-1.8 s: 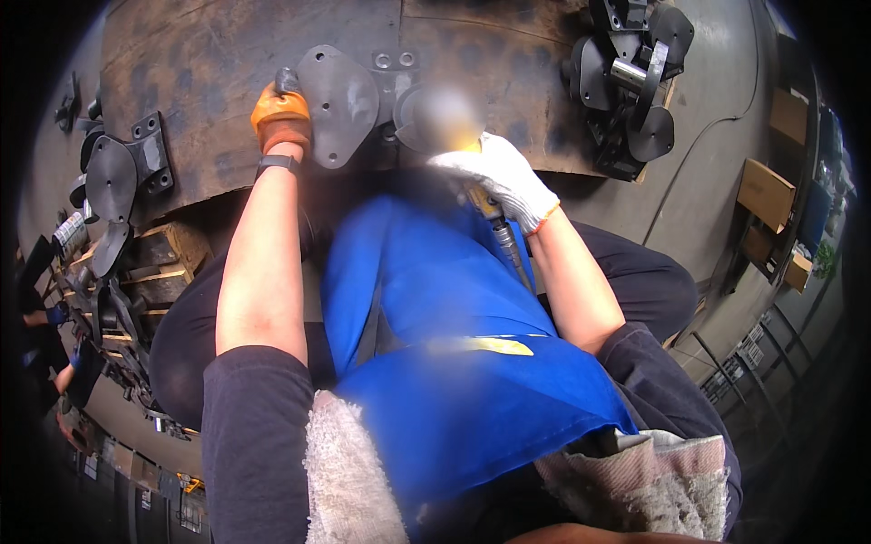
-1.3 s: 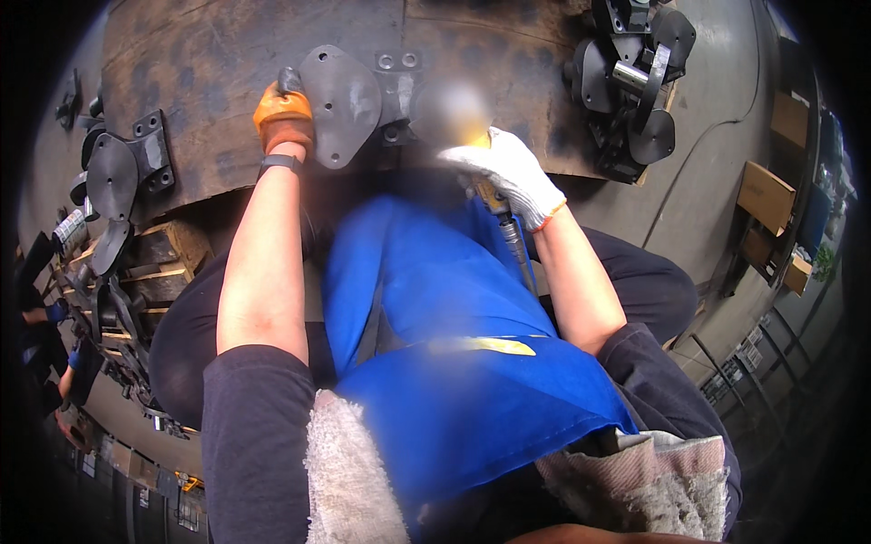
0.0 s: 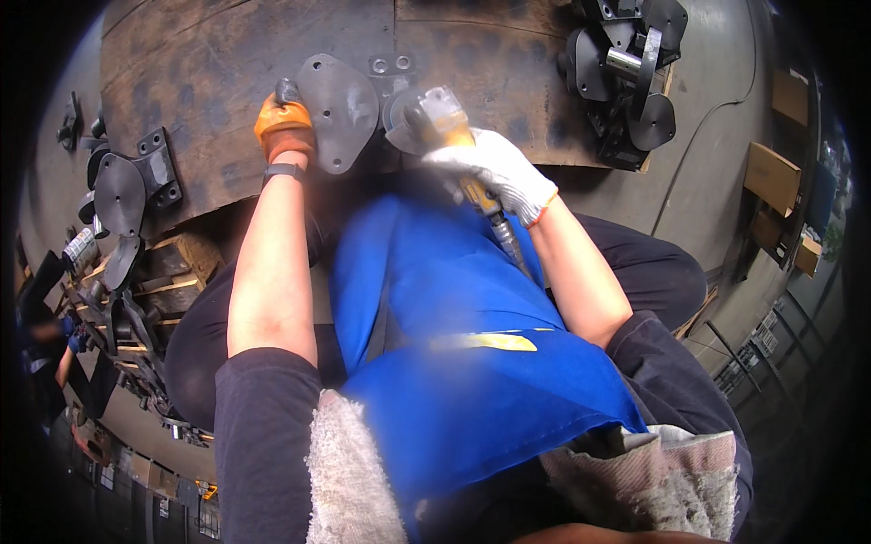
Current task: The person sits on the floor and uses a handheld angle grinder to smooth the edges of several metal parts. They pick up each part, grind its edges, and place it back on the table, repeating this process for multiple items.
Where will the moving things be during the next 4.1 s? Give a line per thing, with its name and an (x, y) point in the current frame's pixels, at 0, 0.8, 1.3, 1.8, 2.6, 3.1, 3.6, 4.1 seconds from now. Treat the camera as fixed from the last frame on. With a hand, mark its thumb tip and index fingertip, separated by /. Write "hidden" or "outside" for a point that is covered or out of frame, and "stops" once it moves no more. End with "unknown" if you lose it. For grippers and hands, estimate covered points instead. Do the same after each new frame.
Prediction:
yellow pneumatic angle grinder: (459, 147) (458, 146) (467, 156) (465, 152) (470, 157) (463, 164) (467, 167) (466, 159)
right hand: (431, 160)/(443, 167) (431, 167)/(449, 170) (441, 177)/(456, 172) (435, 175)/(450, 167) (446, 182)/(460, 174) (440, 192)/(458, 179) (442, 195)/(458, 179) (442, 184)/(462, 179)

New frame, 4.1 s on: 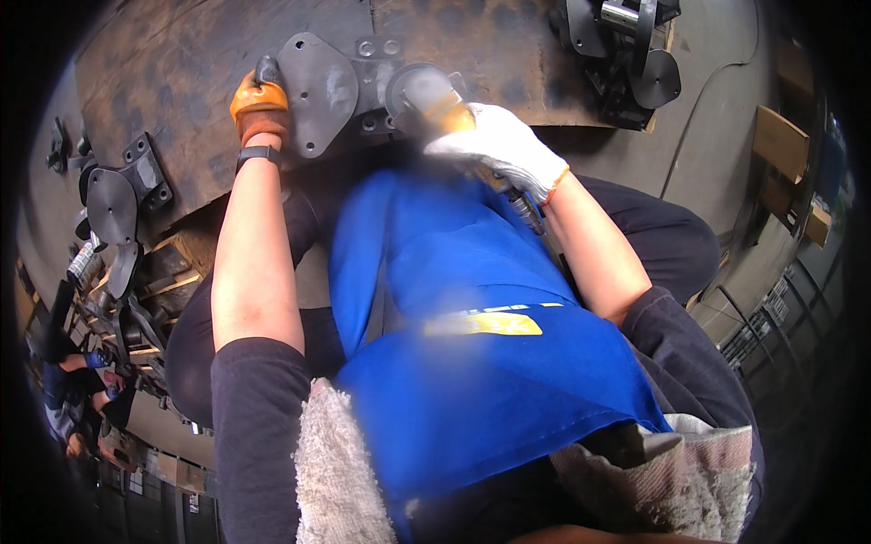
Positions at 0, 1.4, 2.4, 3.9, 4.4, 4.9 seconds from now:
yellow pneumatic angle grinder: (455, 125) (698, 154) (767, 243) (740, 207) (619, 145) (464, 112)
dark metal bracket with oval plate: (327, 94) (338, 89) (134, 114) (130, 135) stops
dark metal bracket with oval plate: (633, 26) (633, 26) (633, 26) (294, 90) stops
left hand: (270, 60)/(264, 66) (321, 53)/(290, 65) (186, 82)/(174, 79) (251, 82)/(251, 95) (256, 75)/(246, 91) (258, 56)/(245, 71)
right hand: (430, 153)/(453, 147) (706, 148)/(677, 124) (782, 243)/(770, 217) (760, 195)/(739, 169) (594, 153)/(583, 152) (447, 127)/(450, 126)

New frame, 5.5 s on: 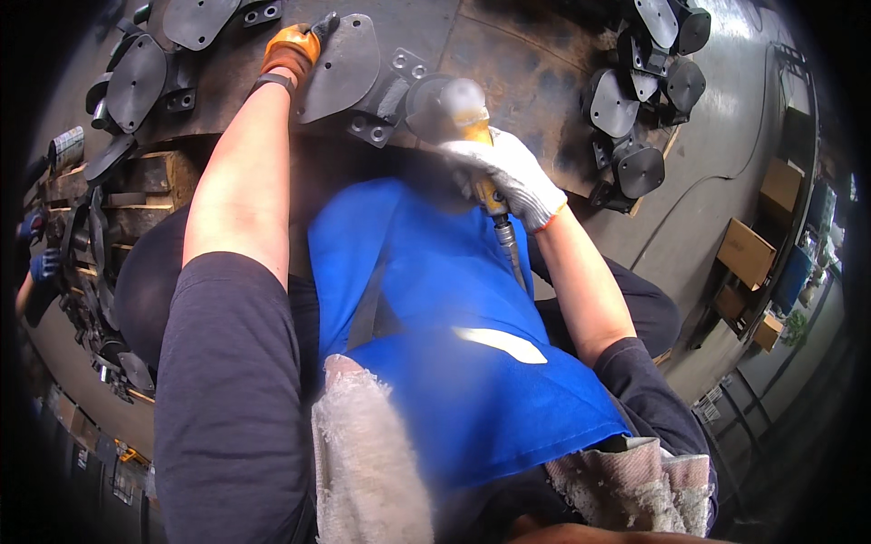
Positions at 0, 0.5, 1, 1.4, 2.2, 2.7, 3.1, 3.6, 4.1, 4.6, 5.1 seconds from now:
yellow pneumatic angle grinder: (472, 140) (450, 140) (454, 138) (431, 145) (428, 166) (433, 154) (432, 143) (458, 142) (448, 138) (457, 145) (442, 148)
right hand: (448, 151)/(456, 164) (423, 143)/(433, 160) (425, 143)/(437, 155) (404, 162)/(420, 166) (402, 188)/(425, 194) (406, 176)/(429, 179) (406, 167)/(429, 171) (430, 149)/(441, 161) (418, 147)/(434, 160) (425, 150)/(438, 162) (411, 157)/(430, 171)

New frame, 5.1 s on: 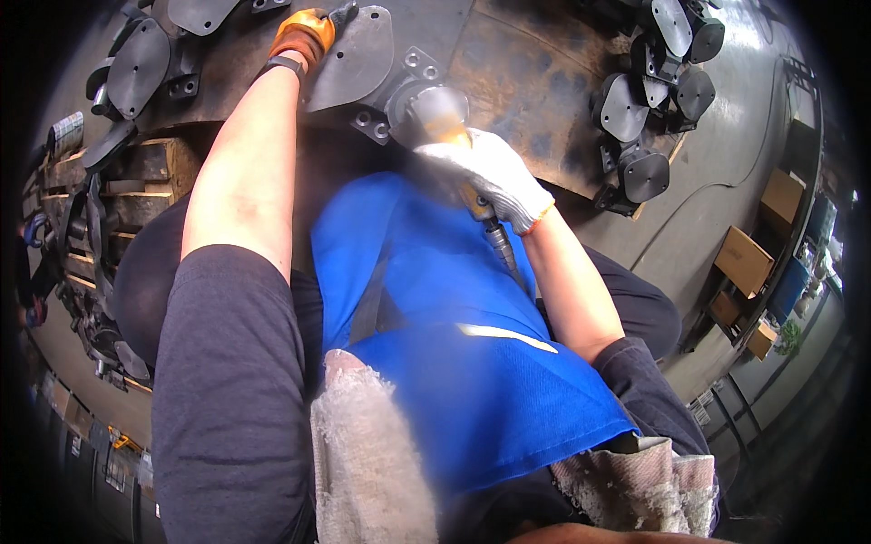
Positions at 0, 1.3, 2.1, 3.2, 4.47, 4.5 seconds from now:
yellow pneumatic angle grinder: (455, 147) (447, 159) (436, 156) (458, 157) (465, 166) (465, 166)
left hand: (348, 11)/(322, 15) (346, 11)/(321, 14) (330, 19)/(312, 14) (343, 12)/(319, 15) stops
right hand: (423, 155)/(441, 169) (419, 175)/(437, 183) (409, 177)/(431, 181) (425, 167)/(442, 177) (433, 183)/(452, 193) (434, 182)/(453, 193)

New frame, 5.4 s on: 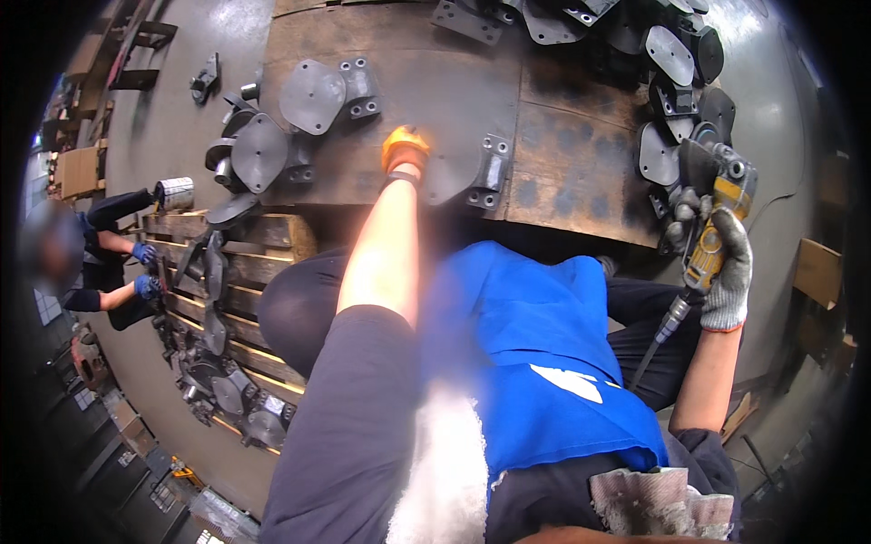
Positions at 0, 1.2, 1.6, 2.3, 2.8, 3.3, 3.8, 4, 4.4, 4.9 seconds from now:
yellow pneumatic angle grinder: (716, 218) (763, 291) (756, 281) (770, 276) (675, 232) (572, 209) (573, 276) stops
dark metal bracket with oval plate: (452, 166) (359, 136) stops
dark metal bracket with oval plate: (659, 158) (659, 158) (643, 148) (556, 134) (478, 146) (481, 155) stops
left hand: (420, 126)/(411, 131) (486, 88)/(474, 79) (609, 120)/(599, 126) (524, 118)/(521, 124) (436, 132)/(421, 133) (447, 139)/(445, 122) (589, 202)/(562, 193) (628, 214)/(628, 214) (594, 225)/(603, 198) (593, 272)/(579, 254)
right hand: (723, 212)/(703, 204) (769, 275)/(758, 261) (767, 268)/(755, 257) (770, 251)/(757, 235) (631, 190)/(634, 186) (549, 194)/(550, 189) (625, 133)/(623, 123) (694, 113)/(637, 81) (650, 91)/(588, 69) (605, 155)/(624, 149)

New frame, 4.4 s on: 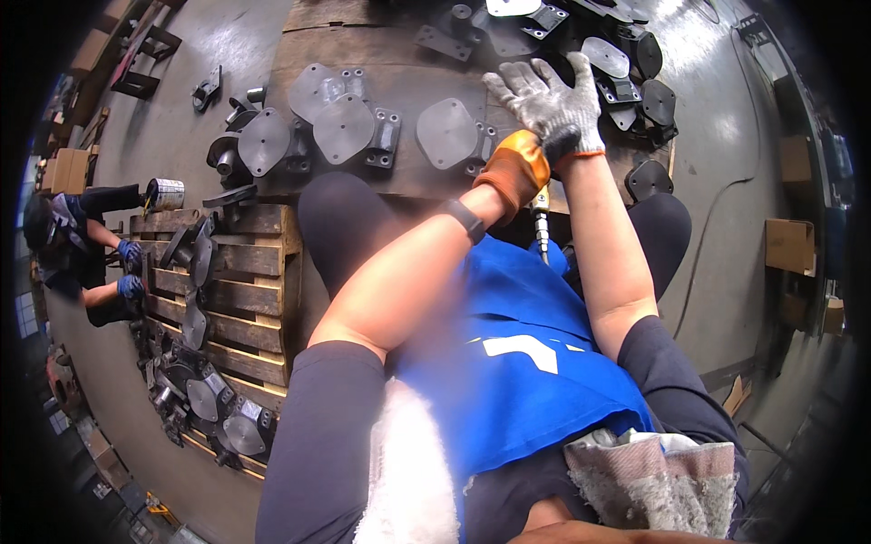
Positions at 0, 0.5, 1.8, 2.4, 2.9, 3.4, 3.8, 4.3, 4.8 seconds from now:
yellow pneumatic angle grinder: (539, 193) (539, 193) (553, 130) (529, 124) (505, 125) (472, 119) (467, 117) (466, 126) (470, 129)
left hand: (551, 170)/(556, 152) (557, 209)/(543, 203) (425, 111)/(414, 120) (433, 102)/(416, 115) (433, 102)/(420, 114) stops
right hand: (574, 57)/(533, 57) (553, 123)/(572, 126) (538, 163)/(539, 160) (523, 163)/(521, 160) (497, 163)/(504, 166) (473, 146)/(485, 161) (472, 143)/(483, 159) (471, 151)/(483, 171) (477, 156)/(488, 169)

